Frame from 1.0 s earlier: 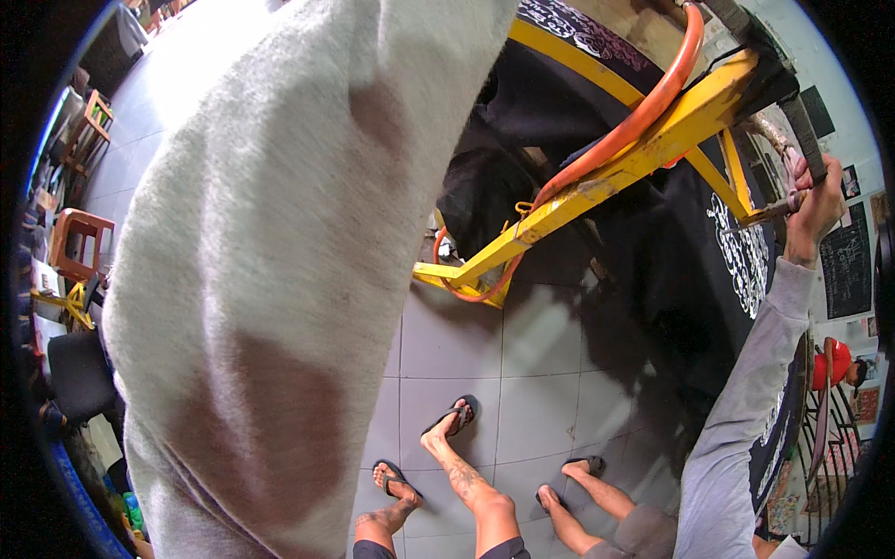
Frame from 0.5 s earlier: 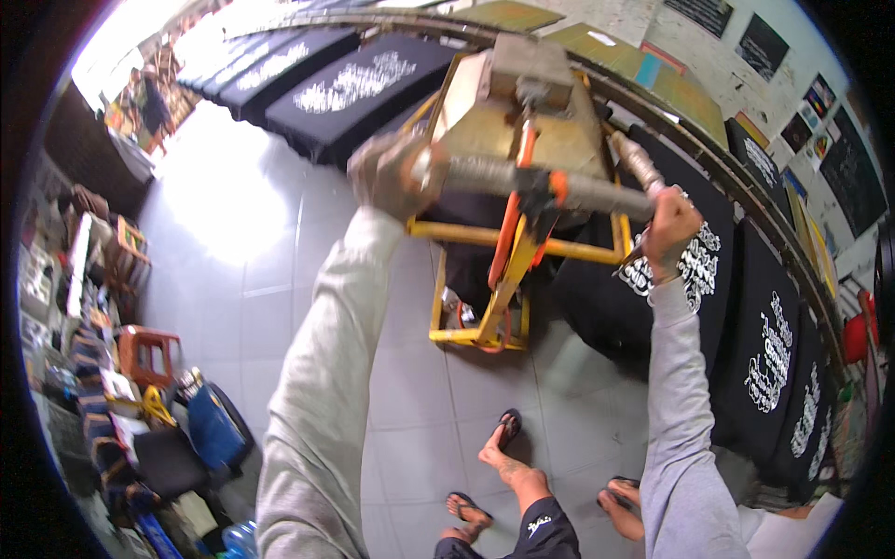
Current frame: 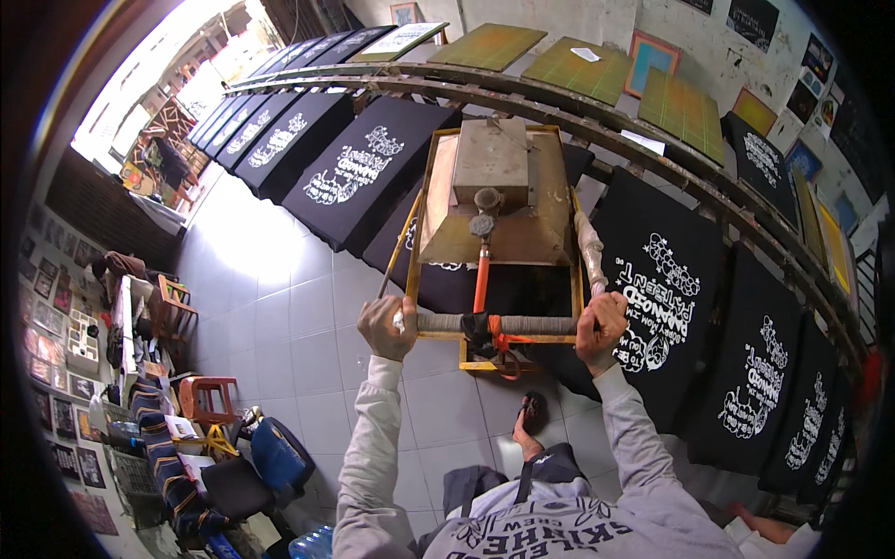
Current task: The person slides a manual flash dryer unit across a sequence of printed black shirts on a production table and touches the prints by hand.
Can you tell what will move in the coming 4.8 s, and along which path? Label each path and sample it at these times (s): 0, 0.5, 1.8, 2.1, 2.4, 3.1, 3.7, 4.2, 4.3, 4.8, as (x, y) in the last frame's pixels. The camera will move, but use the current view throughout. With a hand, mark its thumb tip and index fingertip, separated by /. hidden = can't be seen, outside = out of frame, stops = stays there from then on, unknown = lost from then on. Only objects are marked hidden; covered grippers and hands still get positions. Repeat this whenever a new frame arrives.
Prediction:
yellow-framed metal flash dryer: (489, 235) (490, 222) (484, 212) (485, 210) (488, 217) (493, 224) (490, 231) (489, 222) (486, 223) (475, 212)
left hand: (408, 299)/(402, 314) (407, 310)/(401, 324) (411, 329)/(406, 336) (409, 326)/(404, 334) (412, 326)/(406, 334) (413, 321)/(406, 331) (418, 320)/(411, 324) (406, 298)/(401, 300) (401, 293)/(395, 298) (382, 273)/(378, 274)
right hand: (589, 309)/(590, 319) (559, 288)/(568, 273) (476, 244)/(477, 230) (476, 245)/(478, 230) (511, 231)/(524, 212) (595, 299)/(607, 303) (606, 311)/(611, 314) (594, 309)/(600, 312) (588, 307)/(595, 314) (569, 314)/(577, 319)

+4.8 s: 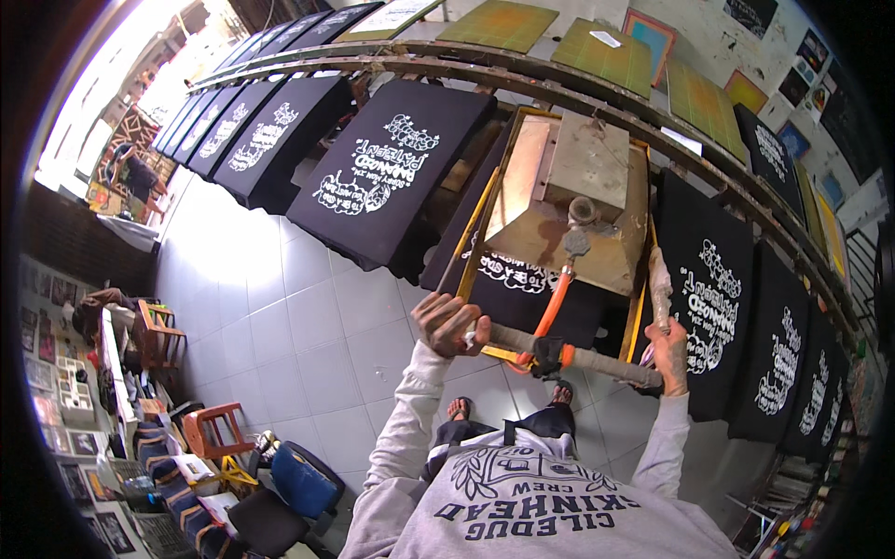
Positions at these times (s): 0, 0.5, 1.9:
left hand: (479, 315)/(472, 316) (482, 280)/(475, 278) (492, 271)/(475, 268)
right hand: (649, 329)/(654, 332) (651, 314)/(656, 313) (651, 299)/(654, 301)

